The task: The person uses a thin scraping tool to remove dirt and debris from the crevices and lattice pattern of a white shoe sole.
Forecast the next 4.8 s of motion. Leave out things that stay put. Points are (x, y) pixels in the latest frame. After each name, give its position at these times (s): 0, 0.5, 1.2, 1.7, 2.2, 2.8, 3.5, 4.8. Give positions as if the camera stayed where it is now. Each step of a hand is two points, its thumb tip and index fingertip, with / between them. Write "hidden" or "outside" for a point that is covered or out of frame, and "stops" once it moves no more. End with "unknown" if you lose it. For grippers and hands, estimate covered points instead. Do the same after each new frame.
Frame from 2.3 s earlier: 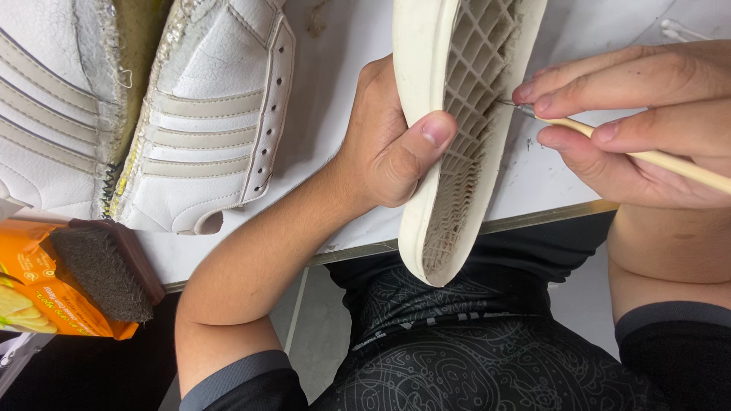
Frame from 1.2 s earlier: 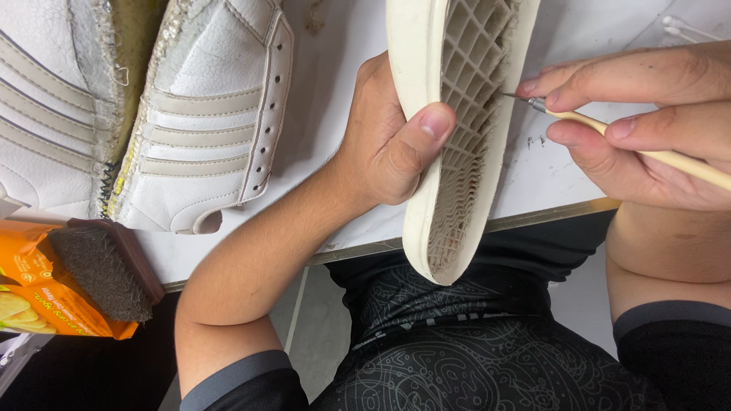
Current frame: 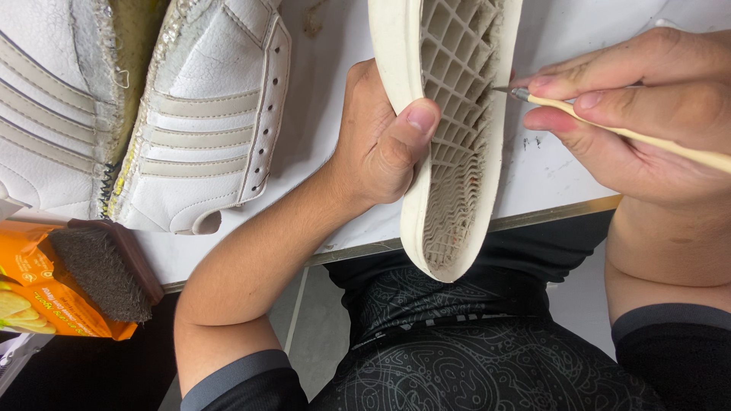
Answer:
white rubber shoe sole: (451, 85) (463, 76) (471, 78) (473, 90) (485, 84) (490, 81) (476, 79) (474, 78)
wooden-handled scraping knife: (628, 130) (641, 46) (631, 33) (641, 15) hidden hidden (664, 39) hidden
left hand: (423, 119)/(444, 101) (430, 120)/(446, 96) (439, 115)/(443, 10) (394, 106)/(387, 38) (509, 109)/(546, 65) (565, 82)/(529, 88) (495, 108)/(541, 80) (512, 73)/(535, 48)
right hand: (531, 120)/(576, 91) (594, 55)/(602, 34) (600, 46)/(589, 55) (653, 17)/(614, 46) (683, 4)/(601, 37) (620, 38)/(596, 60) (569, 38)/(552, 38) (570, 29)/(555, 35)

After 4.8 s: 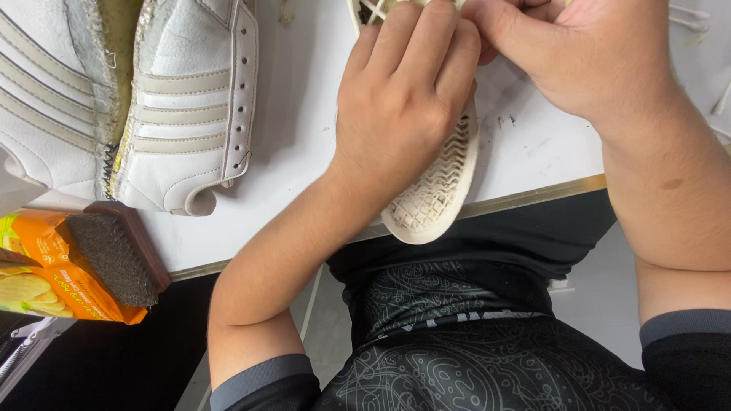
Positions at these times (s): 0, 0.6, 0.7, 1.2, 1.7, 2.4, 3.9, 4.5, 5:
white rubber shoe sole: (416, 57) (426, 70) (432, 82) (471, 137) (470, 133) (528, 115) (500, 74) (491, 69) (487, 58)
wooden-handled scraping knife: hidden (558, 18) (559, 17) (544, 28) (551, 29) hidden (509, 52) (542, 26) (570, 8)
left hand: (444, 47)/(451, 19) (382, 27)/outside (380, 56)/(387, 9) (416, 61)/(400, 54) (421, 53)/(407, 60) (434, 178)/(399, 53) (431, 129)/(392, 30) (426, 134)/(390, 20) (409, 133)/(371, 3)
right hand: (493, 8)/(484, 16) (474, 48)/(498, 46) (478, 49)/(511, 47) (473, 67)/(529, 59) (473, 75)/(536, 51) (533, 68)/(582, 55) (431, 63)/(430, 39) (466, 56)/(477, 18) (580, 21)/outside

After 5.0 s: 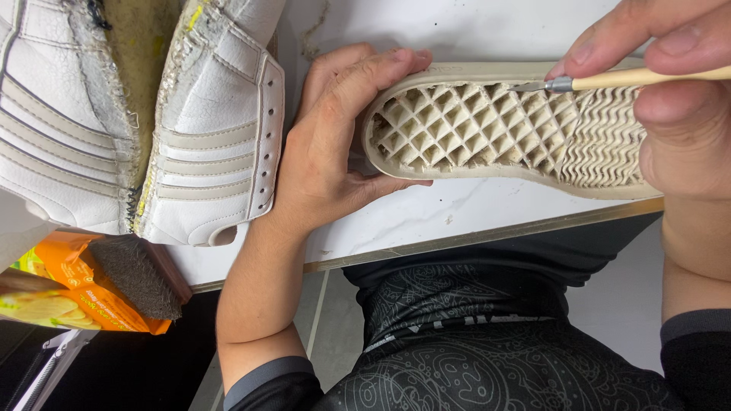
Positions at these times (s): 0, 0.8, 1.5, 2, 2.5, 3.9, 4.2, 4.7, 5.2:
white rubber shoe sole: (537, 123) (533, 125) (526, 122) (516, 121) (516, 125) (534, 122) (524, 123) (513, 129) (512, 128)
wooden-handled scraping knife: (645, 76) (589, 163) (532, 196) (573, 152) (622, 97) (680, 32) outside outside outside
left hand: (438, 182)/(404, 63) (441, 184)/(421, 84) (439, 185)/(421, 88) (435, 180)/(414, 98) (436, 185)/(418, 82) (435, 176)/(402, 64) (433, 187)/(395, 68) (428, 188)/(391, 74) (417, 193)/(390, 81)
right hand: (657, 98)/(638, 61) (487, 177)/(488, 139) (473, 192)/(463, 165) (470, 169)/(482, 139) (608, 112)/(604, 92) (668, 48)/(627, 54) (658, 112)/(691, 88) (672, 122)/(705, 109) outside

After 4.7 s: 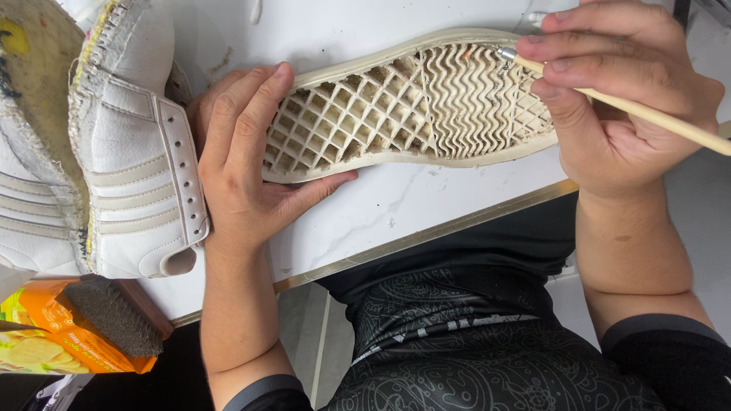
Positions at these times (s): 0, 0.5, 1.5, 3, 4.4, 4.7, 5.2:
white rubber shoe sole: (417, 108) (417, 109) (423, 104) (371, 128) stops
wooden-handled scraping knife: (617, 100) (634, 69) (679, 99) (477, 99) (465, 56) (457, 71) (422, 124)
left hand: (363, 175)/(292, 75) (355, 181)/(293, 81) (388, 171)/(330, 87) (294, 71)/(309, 35) (294, 71)/(321, 35) (298, 69)/(324, 37) (302, 66)/(324, 39)
right hand: (534, 76)/(553, 60) (576, 71)/(597, 56) (611, 88)/(642, 64) (404, 79)/(419, 71) (401, 67)/(419, 42) (376, 64)/(396, 47) (347, 76)/(370, 76)

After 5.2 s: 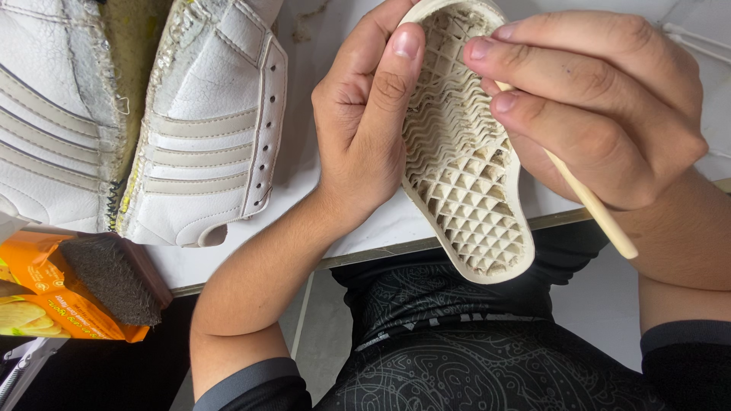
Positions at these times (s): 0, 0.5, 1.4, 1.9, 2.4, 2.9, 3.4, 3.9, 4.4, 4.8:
white rubber shoe sole: (463, 144) (463, 142) (472, 145) (471, 140) (493, 146) (479, 138) (487, 126) stops
wooden-handled scraping knife: (554, 154) (565, 134) (619, 58) (660, 60) (682, 68) (606, 156) (600, 133) (598, 128) (586, 129) (577, 144)
left hand: (403, 52)/(426, 22) (399, 51)/(427, 29) (389, 62)/(431, 30) (394, 50)/(435, 11) (410, 67)/(450, 34) (417, 58)/(450, 24) (442, 44)/outside (440, 38)/(437, 1) (445, 37)/(442, 4) (448, 31)/(443, 10)
right hand: (462, 78)/(504, 86) (490, 65)/(507, 66) (527, 50)/(582, 33) (631, 87)/(679, 43) (692, 88)/(701, 40) (505, 142)/(535, 119) (496, 97)/(515, 78) (485, 94)/(506, 81) (484, 96)/(511, 83) (477, 98)/(508, 85)

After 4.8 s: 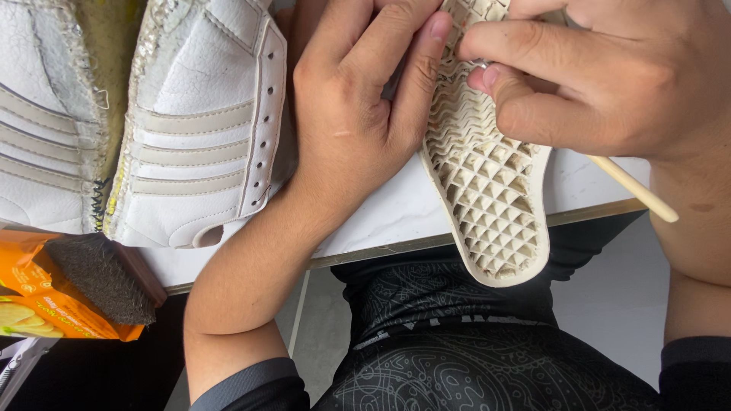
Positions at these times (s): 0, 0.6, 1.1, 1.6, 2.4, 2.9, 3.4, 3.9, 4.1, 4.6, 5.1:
wooden-handled scraping knife: (577, 139) (580, 130) (590, 120) (618, 105) (654, 68) (631, 75) (592, 127) (586, 123) (583, 125) (587, 122) (585, 111)
left hand: (447, 22)/outside (435, 20)/(433, 3) (433, 21)/(432, 5) (437, 36)/outside (438, 38)/outside (477, 12)/outside (454, 41)/(445, 15) (462, 11)/(457, 1) (459, 11)/outside (461, 13)/outside (462, 10)/(461, 5)
right hand: (475, 92)/(507, 79) (468, 81)/(511, 73) (479, 72)/(525, 61) (496, 67)/(520, 50) (526, 71)/(553, 32) (535, 67)/(547, 30) (504, 66)/(520, 64) (492, 66)/(525, 66) (492, 49)/(517, 54) (494, 41)/(517, 49) (503, 43)/(526, 48)

